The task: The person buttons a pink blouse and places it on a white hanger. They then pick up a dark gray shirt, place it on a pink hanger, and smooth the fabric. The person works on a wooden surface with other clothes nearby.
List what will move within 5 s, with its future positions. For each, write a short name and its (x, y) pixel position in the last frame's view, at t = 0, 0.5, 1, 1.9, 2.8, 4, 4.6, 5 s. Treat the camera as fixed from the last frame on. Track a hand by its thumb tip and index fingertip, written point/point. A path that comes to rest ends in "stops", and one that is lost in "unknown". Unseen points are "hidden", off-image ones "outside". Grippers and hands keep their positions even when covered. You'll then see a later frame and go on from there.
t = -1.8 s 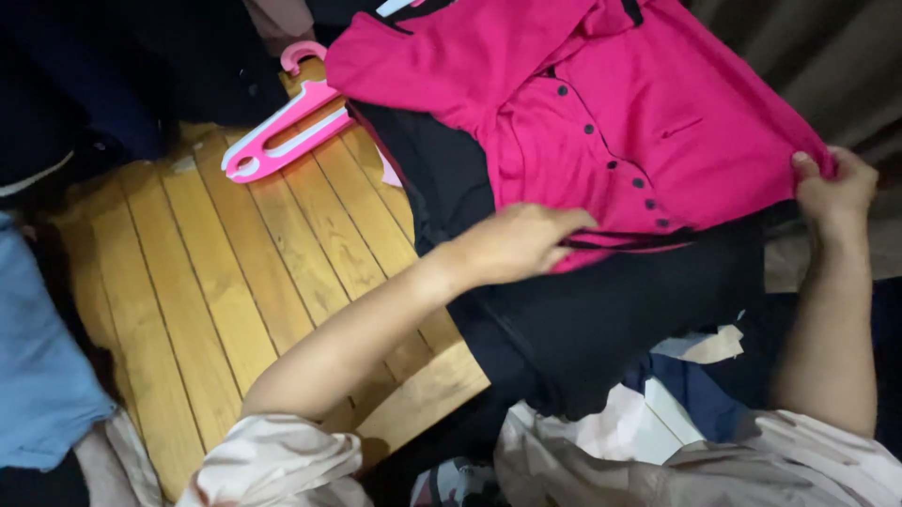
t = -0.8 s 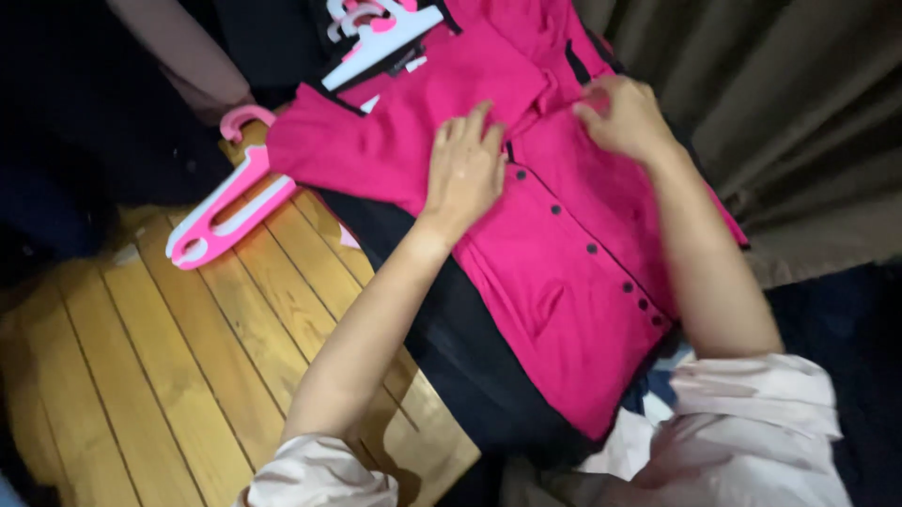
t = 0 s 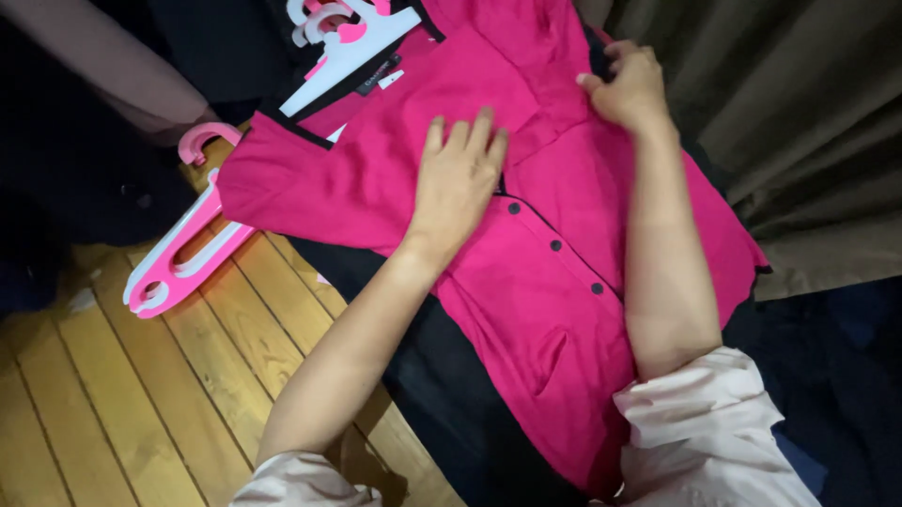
pink buttoned blouse: (533, 208) (528, 219) (529, 214) (528, 214) (538, 208) (476, 165) stops
left hand: (490, 157)/(502, 128) (456, 135)/(463, 130) (480, 137)/(467, 93) (393, 143)/(369, 90) (393, 91)/(351, 55) outside outside unknown
right hand: (587, 66)/(610, 43) (479, 185)/(480, 116) (629, 55)/(612, 43) (519, 82)/(534, 53) (451, 97)/(464, 65) (105, 345)/(72, 315) outside outside

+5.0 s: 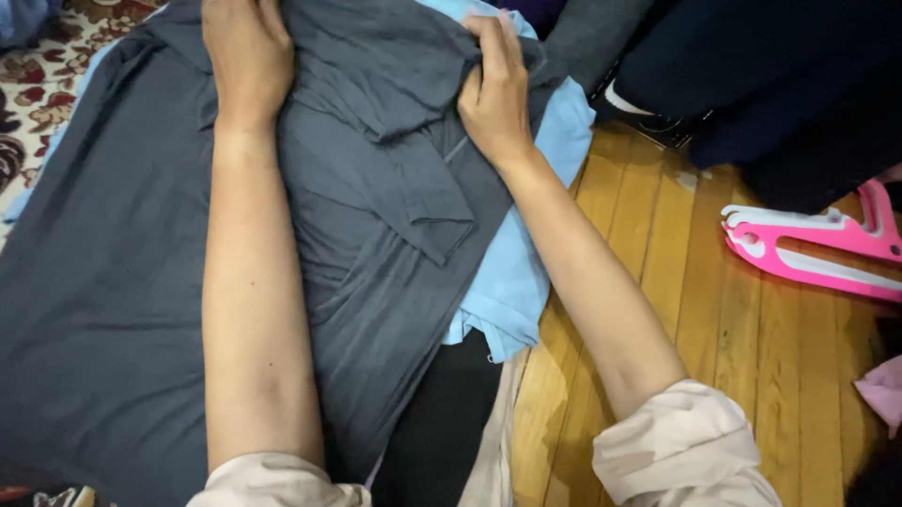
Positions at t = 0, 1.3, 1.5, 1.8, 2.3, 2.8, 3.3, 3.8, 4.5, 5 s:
dark gray shirt: (289, 225) (610, 356) (631, 352) (588, 348) (615, 352) (665, 365) (743, 387) (678, 380) (697, 311) (674, 300)
right hand: (475, 78)/(456, 33) (830, 343)/(820, 337) (810, 353)/(807, 323) (733, 470)/(724, 412) (832, 369)/(816, 364) (742, 330)/(752, 298) outside (839, 350)/(861, 307) (784, 328)/(789, 314) (833, 422)/(816, 395)

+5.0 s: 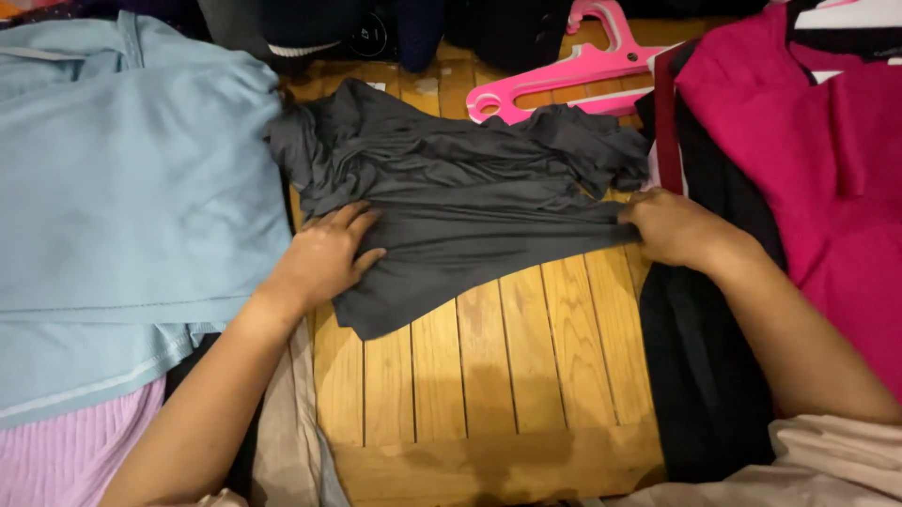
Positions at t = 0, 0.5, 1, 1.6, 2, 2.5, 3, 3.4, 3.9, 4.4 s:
dark gray shirt: (458, 204) (458, 196) (466, 213) (464, 218) (465, 223) (468, 227) (471, 234) (471, 245) (474, 262) (479, 264)
left hand: (386, 253)/(380, 214) (456, 274)/(455, 268) (436, 264)/(433, 233) (410, 268)/(410, 234) (378, 249)/(411, 211) (381, 250)/(409, 219) (395, 276)/(416, 236) (396, 265)/(414, 235) (400, 279)/(405, 248) (404, 285)/(416, 274)
right hand: (635, 244)/(620, 226) (524, 265)/(519, 261) (565, 259)/(550, 230) (553, 266)/(550, 226) (560, 256)/(542, 208) (581, 261)/(559, 208) (595, 238)/(556, 199) (585, 235)/(572, 197) (570, 259)/(577, 221) (591, 254)/(575, 214)

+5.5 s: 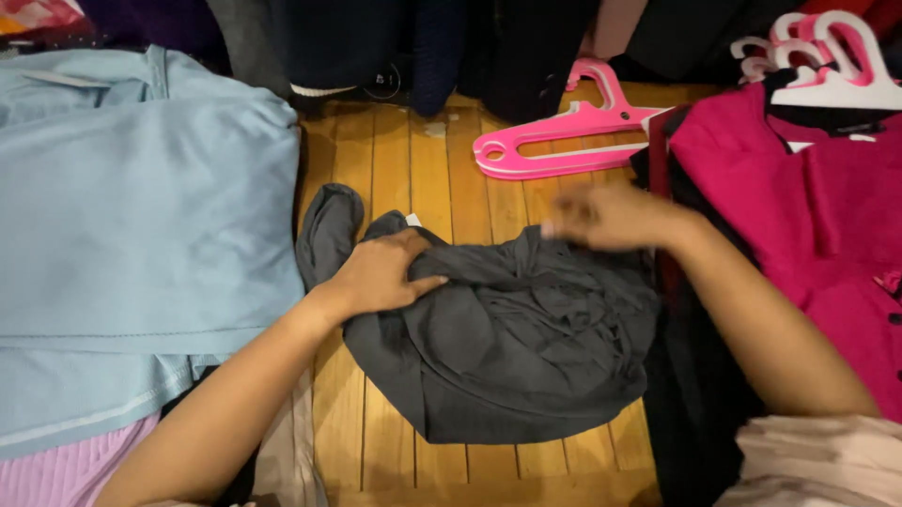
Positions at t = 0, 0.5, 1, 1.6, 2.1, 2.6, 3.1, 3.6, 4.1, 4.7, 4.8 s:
dark gray shirt: (493, 324) (493, 323) (501, 328) (497, 334) (476, 321) (483, 312) (462, 265) (444, 252) (473, 250) (489, 276) (471, 267)
pink plastic hanger: (617, 127) (618, 121) (524, 243) (508, 258) (514, 318) (565, 256) (603, 208) (576, 252) (602, 221) (580, 257) (569, 270)
left hand: (439, 283)/(429, 253) (437, 282)/(429, 254) (431, 277)/(424, 250) (420, 259)/(424, 234) (411, 245)/(424, 224) (327, 254)/(335, 226) (284, 254)/(292, 204) (294, 248)/(315, 232) (456, 405)/(470, 368) (489, 262)/(483, 263) (528, 329)/(523, 326)
right hand: (543, 230)/(556, 206) (562, 169)/(553, 158) (488, 337)/(476, 329) (519, 235)/(490, 200) (527, 306)/(508, 281) (575, 253)/(573, 217) (628, 218)/(619, 169) (609, 247)/(588, 206) (615, 222)/(625, 204) (593, 239)/(598, 234) (577, 245)/(581, 243)

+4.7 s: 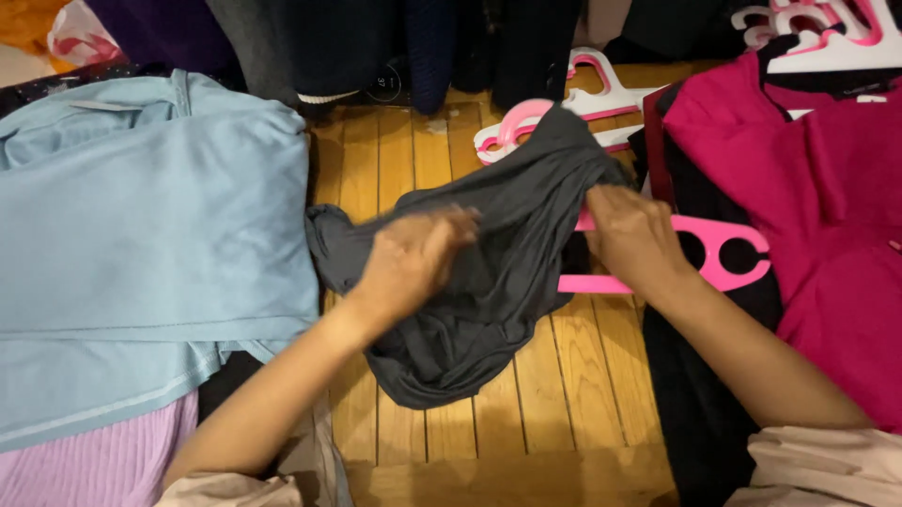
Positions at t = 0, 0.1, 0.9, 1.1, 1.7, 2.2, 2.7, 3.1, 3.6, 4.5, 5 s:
dark gray shirt: (486, 261) (469, 253) (496, 225) (469, 221) (450, 256) (439, 281) (445, 290) (462, 323) (483, 315) (457, 282) (462, 300)
pink plastic hanger: (578, 239) (568, 253) (420, 189) (384, 190) (382, 188) (363, 173) (383, 178) (446, 225) (544, 230) (548, 185) (544, 203)
left hand: (479, 244)/(475, 247) (517, 306)/(515, 304) (394, 220)/(369, 217) (349, 207)/(319, 212) (346, 208)/(319, 201) (335, 195)/(302, 188) (347, 207)/(315, 188) (388, 230)/(368, 200) (379, 218)/(387, 213) (247, 204)/(233, 183) (456, 342)/(450, 348)
right hand: (592, 221)/(596, 216) (576, 229)/(580, 226) (619, 182)/(645, 135) (650, 209)/(667, 178) (503, 279)/(499, 254) (495, 404)/(487, 402) (522, 318)/(524, 314) (526, 246)/(528, 227) (570, 102)/(555, 113) (637, 51)/(614, 75) (614, 69)/(596, 90)

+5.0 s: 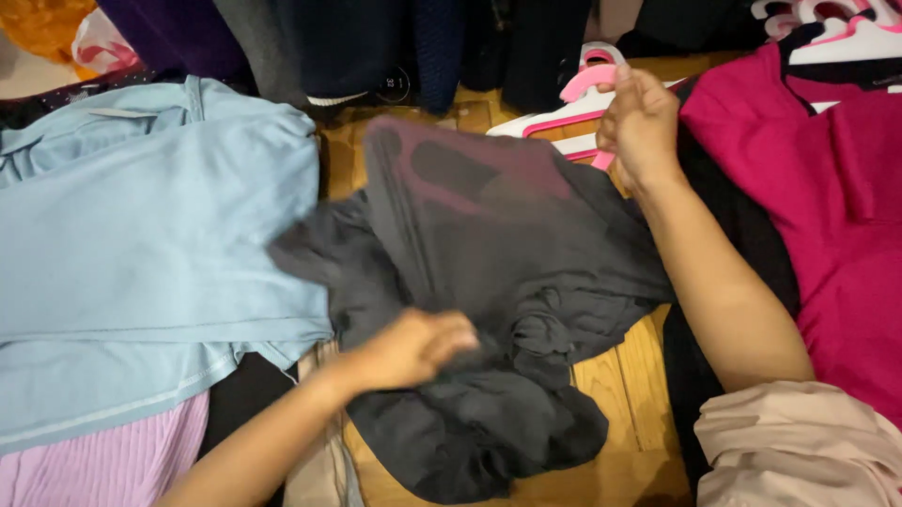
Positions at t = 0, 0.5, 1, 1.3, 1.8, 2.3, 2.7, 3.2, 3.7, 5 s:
dark gray shirt: (472, 303) (489, 332) (483, 338) (481, 311) (477, 325) (466, 328) (470, 320) (471, 329) (466, 339) (468, 279)
pink plastic hanger: (557, 204) (553, 226) (567, 217) (585, 194) (570, 208) (571, 203) (586, 191) (578, 202) (546, 239) (452, 133)
left hand: (466, 345)/(460, 351) (459, 284)/(456, 265) (444, 238)/(445, 245) (389, 181)/(355, 154) (379, 190)/(344, 128) (384, 213)/(376, 224) (338, 168)/(310, 203) (387, 175)/(366, 141) (398, 142)/(389, 124) (331, 150)/(299, 155)
right hand: (629, 65)/(611, 87) (589, 91)/(590, 115) (617, 79)/(594, 97) (676, 40)/(649, 67) (626, 65)/(606, 89) (628, 68)/(616, 89) (677, 36)/(651, 64) (653, 47)/(641, 82) (571, 115)/(572, 141) (675, 128)/(670, 125)

